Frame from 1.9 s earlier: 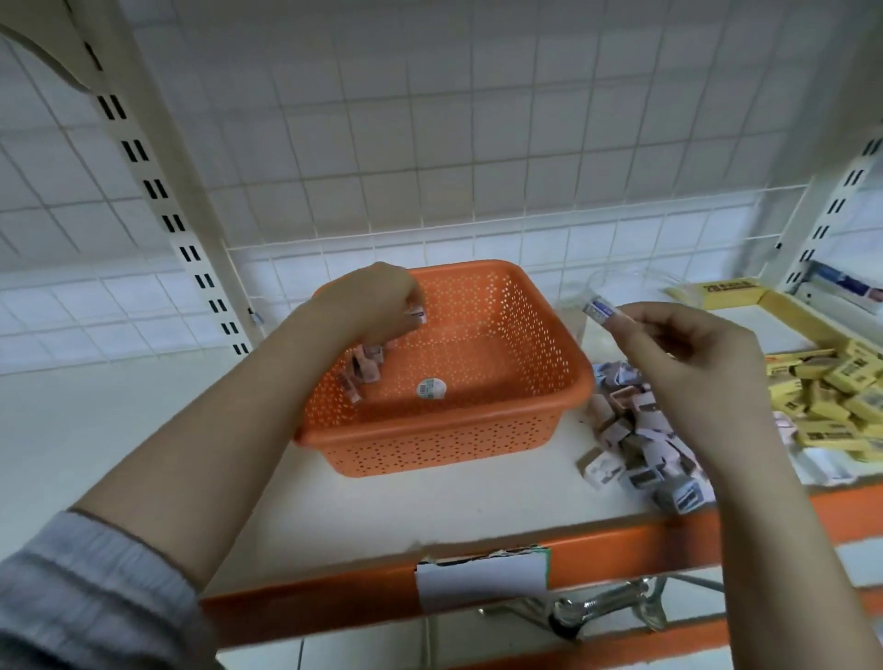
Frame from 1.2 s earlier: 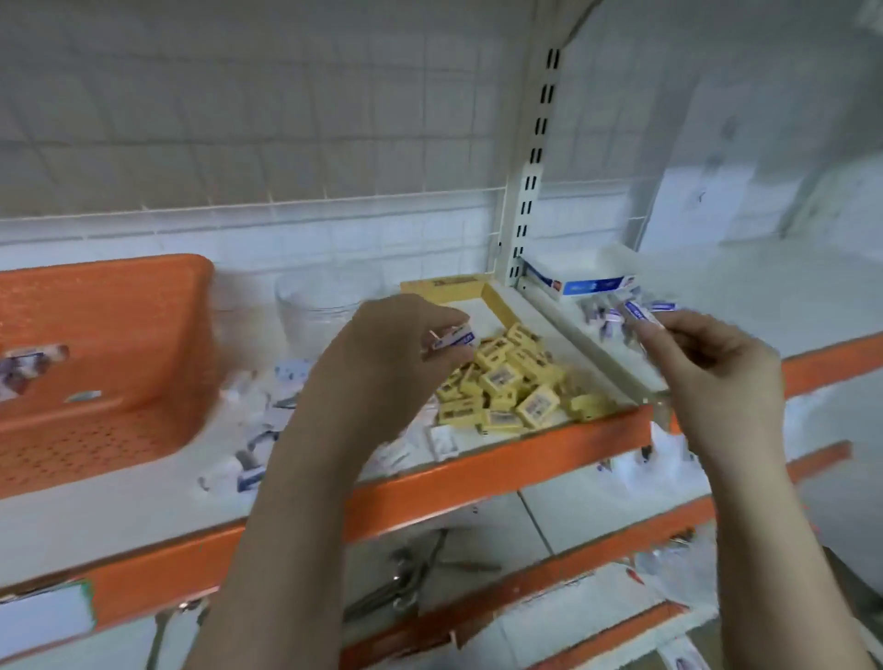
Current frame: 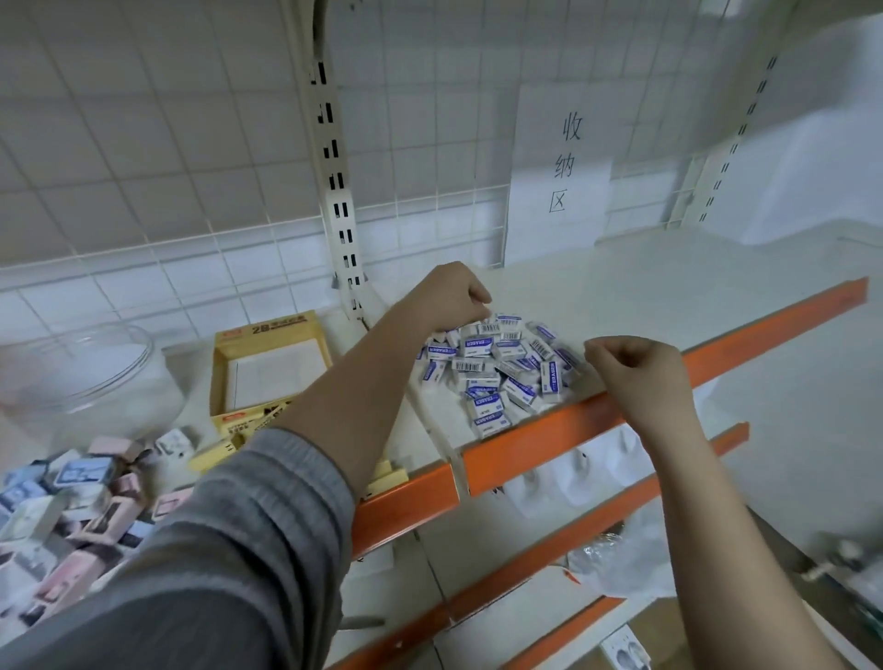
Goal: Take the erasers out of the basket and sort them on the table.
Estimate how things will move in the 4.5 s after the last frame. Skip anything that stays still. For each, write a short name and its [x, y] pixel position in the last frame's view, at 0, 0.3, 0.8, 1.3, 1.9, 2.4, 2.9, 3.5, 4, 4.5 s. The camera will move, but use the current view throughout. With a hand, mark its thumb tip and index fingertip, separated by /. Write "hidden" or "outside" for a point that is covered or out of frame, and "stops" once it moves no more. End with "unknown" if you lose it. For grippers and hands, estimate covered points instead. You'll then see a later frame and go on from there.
white eraser in blue sleeve: hidden hidden hidden hidden outside outside outside outside [199, 433] [566, 320]
white eraser in blue sleeve: hidden hidden hidden hidden hidden outside outside outside outside [403, 366]
left hand: [487, 313]/[487, 298] [421, 310]/[425, 298] outside outside outside outside outside outside [37, 493]/[63, 387] [430, 384]/[415, 323]
right hand: [591, 344]/[582, 356] [558, 352]/[548, 352] [167, 419]/[172, 377] outside outside outside outside outside [324, 414]/[339, 401] [572, 328]/[571, 327]

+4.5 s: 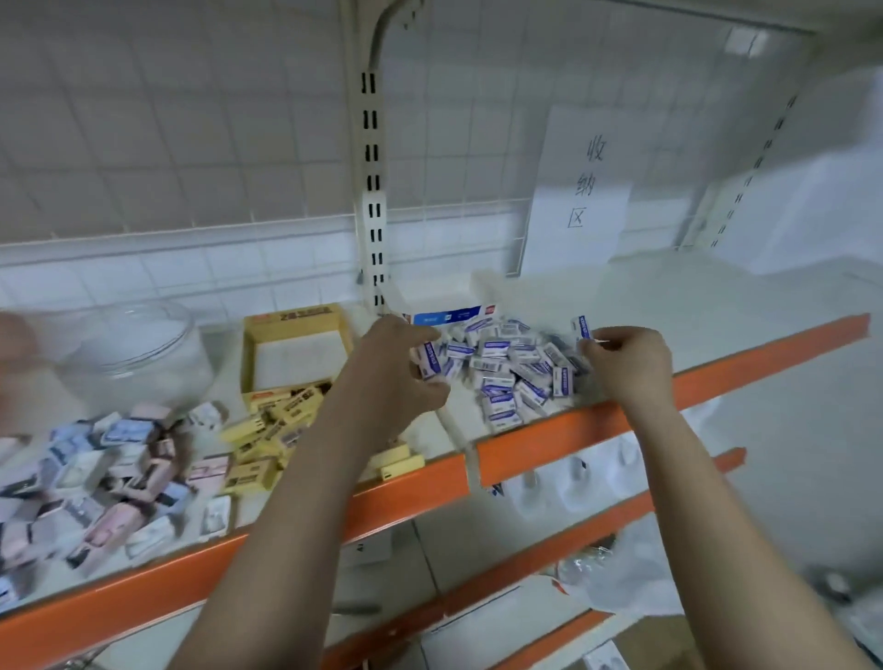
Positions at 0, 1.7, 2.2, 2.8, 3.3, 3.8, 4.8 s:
small pale blue eraser: hidden hidden hidden outside outside outside [155, 429]
left hand: [452, 378]/[442, 321] outside outside outside outside outside outside
right hand: [585, 338]/[583, 338] [92, 402]/[114, 341] outside outside outside outside [142, 434]/[153, 452]

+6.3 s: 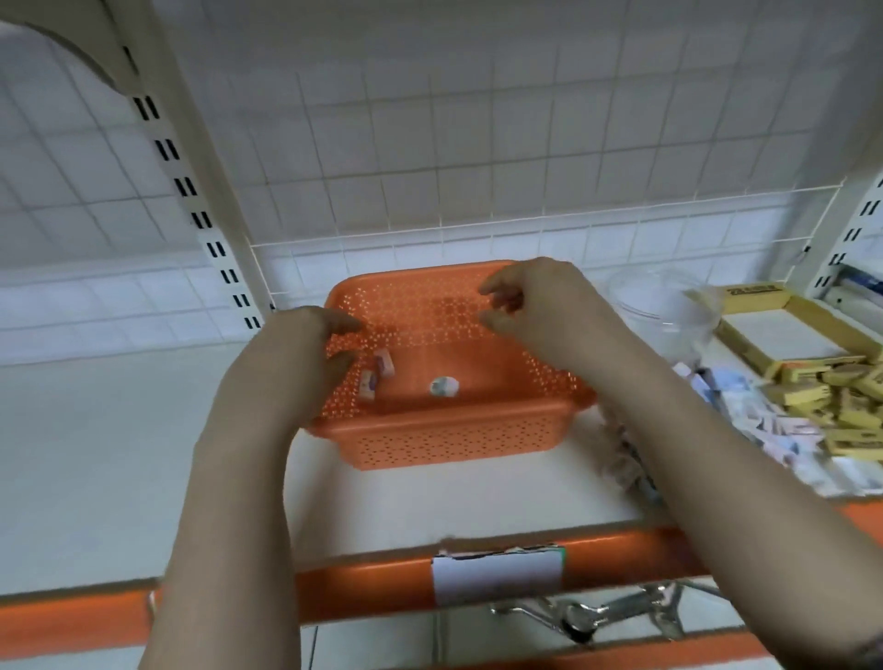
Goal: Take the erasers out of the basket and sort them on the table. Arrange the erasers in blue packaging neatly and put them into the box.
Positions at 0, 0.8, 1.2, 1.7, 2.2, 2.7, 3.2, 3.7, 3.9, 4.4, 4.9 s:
white eraser in blue sleeve: [385, 365] [412, 337] [491, 291] [526, 311] [600, 345] outside outside outside outside outside outside
white eraser in blue sleeve: [367, 384] [367, 384] [367, 384] [374, 380] [427, 329] [770, 405] outside outside outside outside outside
left hand: [349, 342]/[363, 307] [322, 324]/[339, 301] [375, 384]/[386, 358] [374, 383]/[388, 373] [439, 321]/[427, 307] [803, 412]/[798, 399] outside outside outside outside outside
right hand: [475, 307]/[472, 283] [423, 347]/[412, 322] [482, 326]/[494, 282] [506, 335]/[523, 287] [591, 364]/[596, 302] outside outside outside outside outside outside

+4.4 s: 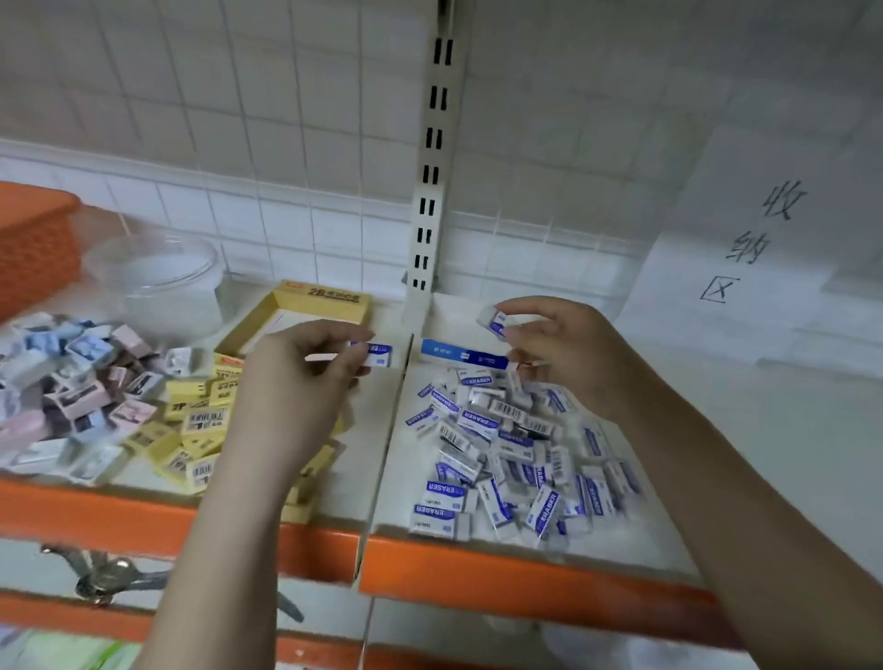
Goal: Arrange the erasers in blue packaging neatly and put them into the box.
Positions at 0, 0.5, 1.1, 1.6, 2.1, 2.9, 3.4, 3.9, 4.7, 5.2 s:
white eraser in blue sleeve: [495, 323] [457, 310] [451, 316] [446, 318] [449, 318] [449, 318] hidden hidden hidden hidden
white eraser in blue sleeve: [373, 355] [375, 336] [361, 328] [383, 305] [449, 281] [450, 308] [452, 308] [452, 311] stops
white eraser in blue sleeve: hidden hidden hidden hidden hidden hidden hidden [525, 387] [528, 383] [513, 314]
left hand: [358, 341]/[373, 338] [380, 339]/[382, 318] [357, 335]/[362, 315] [374, 312]/[377, 283] [454, 271]/[457, 261] [453, 302]/[466, 298] [441, 312]/[461, 303] [466, 315]/[465, 308] [457, 351]/[457, 341] [466, 398]/[465, 357]
right hand: [502, 329]/[492, 314] [451, 316]/[452, 313] [450, 318]/[450, 313] [461, 317]/[452, 312] [532, 334]/[523, 325] [521, 399]/[517, 372] [532, 404]/[528, 376] [533, 422]/[529, 389] [535, 390]/[520, 375] [506, 331]/[518, 312]

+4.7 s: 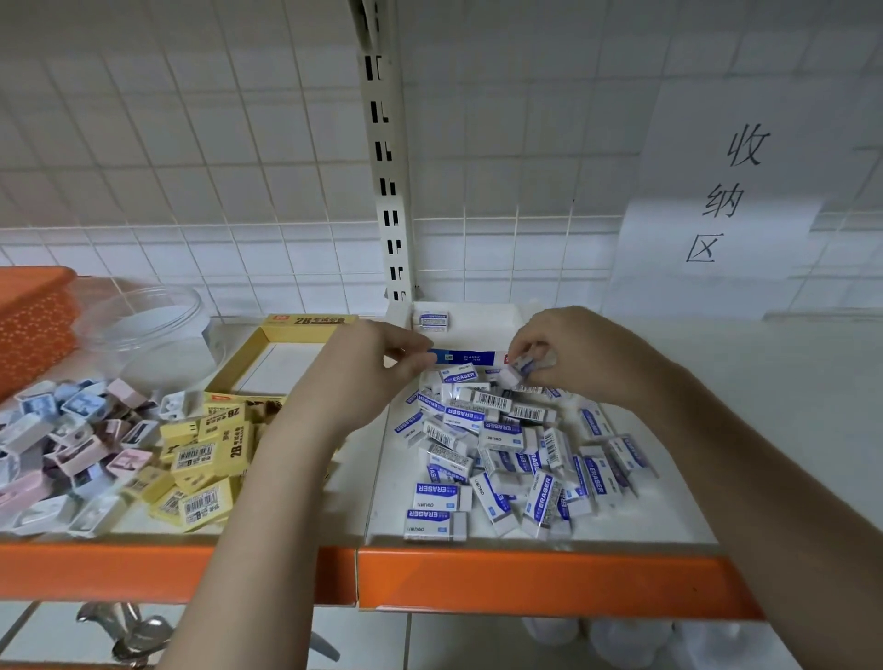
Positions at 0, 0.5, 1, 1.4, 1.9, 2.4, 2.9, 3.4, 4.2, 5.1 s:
white eraser in blue sleeve: [515, 372] [492, 307] [470, 325] stops
white eraser in blue sleeve: [459, 374] [454, 374] [449, 379] [417, 342] [449, 308] [475, 322] stops
white eraser in blue sleeve: hidden [553, 384] [553, 384] [553, 384] [553, 384] [553, 384] [553, 384] [553, 383] [549, 329] [496, 322]
white eraser in blue sleeve: hidden hidden hidden hidden [449, 376] [449, 376] [449, 376] [449, 376] [450, 375] [431, 329]
left hand: [434, 350]/[435, 341] [451, 396]/[447, 356] [440, 391]/[441, 363] [405, 346]/[407, 332] [434, 310]/[435, 303] [459, 320]/[462, 309] [447, 315]/[455, 311] [440, 319]/[454, 313] [434, 377]/[446, 362] [410, 328]/[422, 327]
right hand: [523, 378]/[507, 366] [488, 325]/[499, 305] [471, 329]/[482, 315] [481, 325]/[476, 323] [519, 327]/[513, 321] [547, 383]/[547, 375] [558, 378]/[562, 366] [556, 394]/[569, 390] [552, 336]/[550, 317] [523, 313]/[510, 305]

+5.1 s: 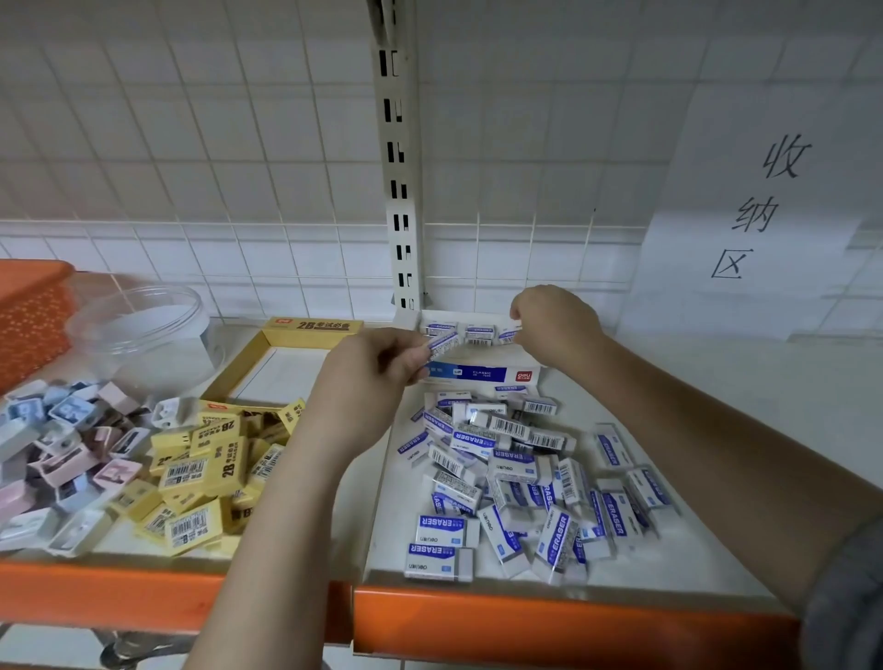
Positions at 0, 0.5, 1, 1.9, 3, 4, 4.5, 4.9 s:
white eraser in blue sleeve: [440, 343] [426, 323] [448, 320] hidden hidden hidden hidden hidden
white eraser in blue sleeve: [611, 446] [611, 446] [611, 446] [611, 446] [609, 398] [537, 350] [443, 331] [436, 339]
white eraser in blue sleeve: hidden hidden hidden hidden hidden [425, 399] [379, 395] [355, 392]
left hand: [417, 342]/[430, 341] [417, 332]/[422, 328] [427, 318]/[433, 299] [499, 328]/[507, 321] [484, 360]/[494, 356] [409, 383]/[423, 375] [375, 406]/[370, 372] [356, 398]/[342, 382]
right hand: [536, 326]/[522, 316] [526, 333]/[511, 330] [539, 312]/[527, 321] [603, 416]/[609, 397] [607, 405]/[614, 405] [535, 360]/[530, 337] [445, 337]/[447, 325] [446, 342]/[443, 335]

